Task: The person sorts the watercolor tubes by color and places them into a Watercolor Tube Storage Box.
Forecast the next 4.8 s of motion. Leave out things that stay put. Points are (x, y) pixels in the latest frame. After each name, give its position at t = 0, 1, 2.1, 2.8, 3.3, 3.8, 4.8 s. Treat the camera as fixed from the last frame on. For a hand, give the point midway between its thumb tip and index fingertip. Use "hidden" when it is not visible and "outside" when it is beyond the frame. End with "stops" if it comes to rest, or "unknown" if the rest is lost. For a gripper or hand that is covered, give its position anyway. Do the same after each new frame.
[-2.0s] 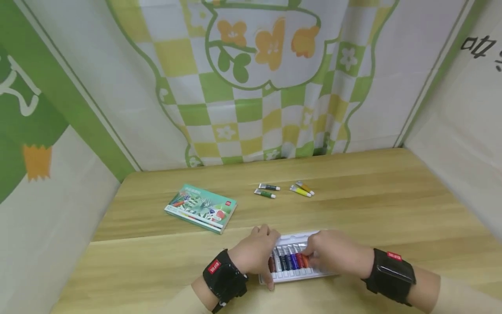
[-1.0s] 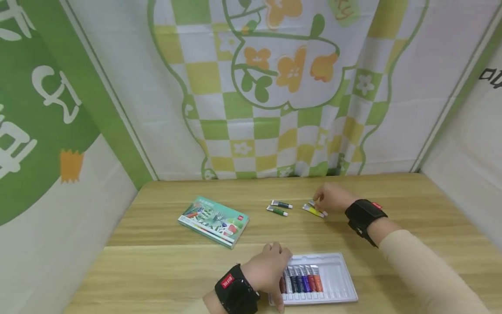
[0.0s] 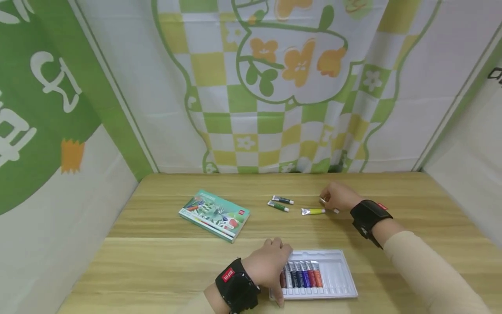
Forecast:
ochre paint tube: (329, 205) (324, 263) (325, 274) stops
right hand: (316, 203) (310, 250) (311, 264) (316, 276) (315, 271) (311, 218) (303, 211)

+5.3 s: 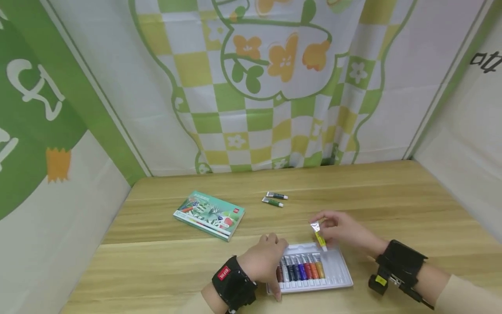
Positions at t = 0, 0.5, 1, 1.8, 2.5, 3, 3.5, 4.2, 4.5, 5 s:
yellow paint tube: (319, 237) (328, 266) (326, 268) (324, 264) (314, 242) stops
dark green paint tube: (277, 195) (277, 195) (277, 195) (277, 195) (277, 195) (277, 196) (275, 197) (310, 220) (317, 236) (319, 242)
white plastic paint tray: (309, 268) (309, 267) (309, 267) (307, 263) (297, 242) stops
left hand: (277, 268) (278, 268) (278, 268) (276, 262) (269, 243) stops
right hand: (305, 228) (314, 253) (314, 263) (312, 263) (302, 237) (276, 195) (269, 197) (296, 211) (303, 226) (305, 232)

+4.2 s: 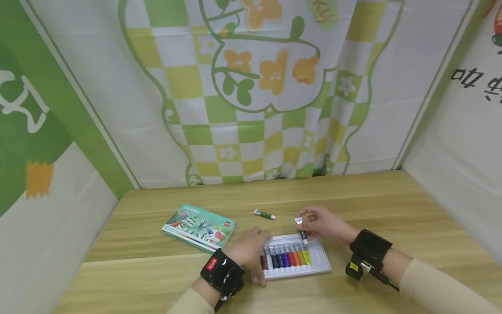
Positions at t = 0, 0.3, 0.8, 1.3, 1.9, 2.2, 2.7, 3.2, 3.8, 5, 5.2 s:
dark green paint tube: (302, 231) (309, 248) (312, 254) stops
green paint tube: (264, 215) (264, 215) (264, 215) (264, 215) (264, 215) (264, 215) (264, 215) (264, 215) (260, 210) (285, 222) (305, 241)
right hand: (289, 223) (295, 237) (298, 244) (299, 246) (303, 254) (303, 255) (301, 247) (279, 220) (253, 209) (272, 218) (289, 229)

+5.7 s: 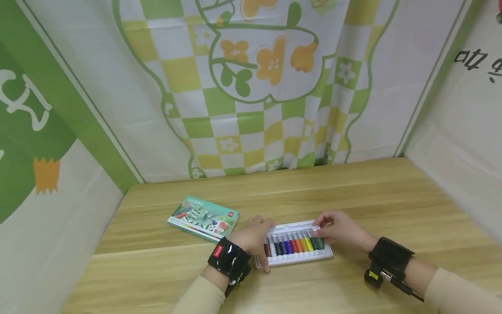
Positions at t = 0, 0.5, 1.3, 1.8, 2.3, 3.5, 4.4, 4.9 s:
green paint tube: (319, 241) (320, 241) (320, 242) (320, 244) (319, 244) (318, 243) (316, 218) (316, 218)
white plastic paint tray: (293, 243) (293, 243) (294, 244) (293, 243) (293, 243) (293, 243) (293, 221) (292, 218)
left hand: (266, 245) (265, 245) (264, 246) (265, 245) (265, 245) (265, 246) (264, 223) (271, 237)
right hand: (305, 231) (309, 236) (305, 237) (300, 237) (304, 242) (304, 245) (303, 219) (304, 232)

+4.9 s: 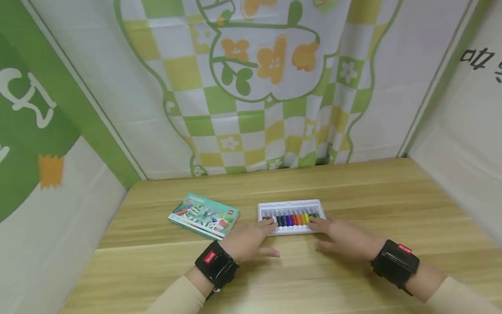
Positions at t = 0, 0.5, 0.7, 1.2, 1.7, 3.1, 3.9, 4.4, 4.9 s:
white plastic paint tray: (292, 217) (291, 218) (291, 218) (291, 218) (290, 217) (301, 231) (297, 222) (297, 222) (299, 226)
left hand: (270, 236) (276, 234) (281, 229) (283, 228) (282, 229) (268, 207) (269, 215) (254, 205) (227, 226)
right hand: (303, 231) (296, 225) (287, 221) (290, 220) (300, 219) (306, 226) (302, 219) stops

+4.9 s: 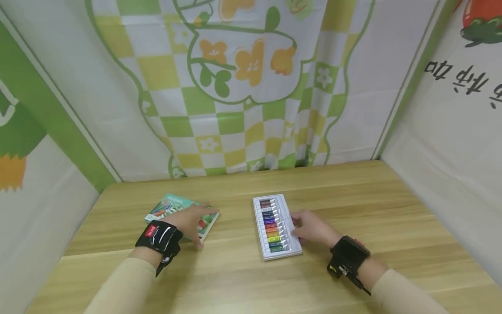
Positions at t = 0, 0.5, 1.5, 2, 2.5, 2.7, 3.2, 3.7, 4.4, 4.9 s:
white plastic paint tray: (277, 227) (280, 233) (281, 239) (280, 248) (277, 250) (275, 248) (271, 243) (267, 239) (259, 229) (248, 217)
teal watercolor box sleeve: (182, 218) (206, 210) (229, 204) (229, 202) stops
left hand: (205, 229) (225, 220) (243, 215) (243, 215) (244, 216) (244, 217) (243, 219) stops
right hand: (282, 222) (286, 229) (286, 232) (286, 237) (284, 239) (282, 238) (276, 235) (276, 233) (276, 231) (261, 218)

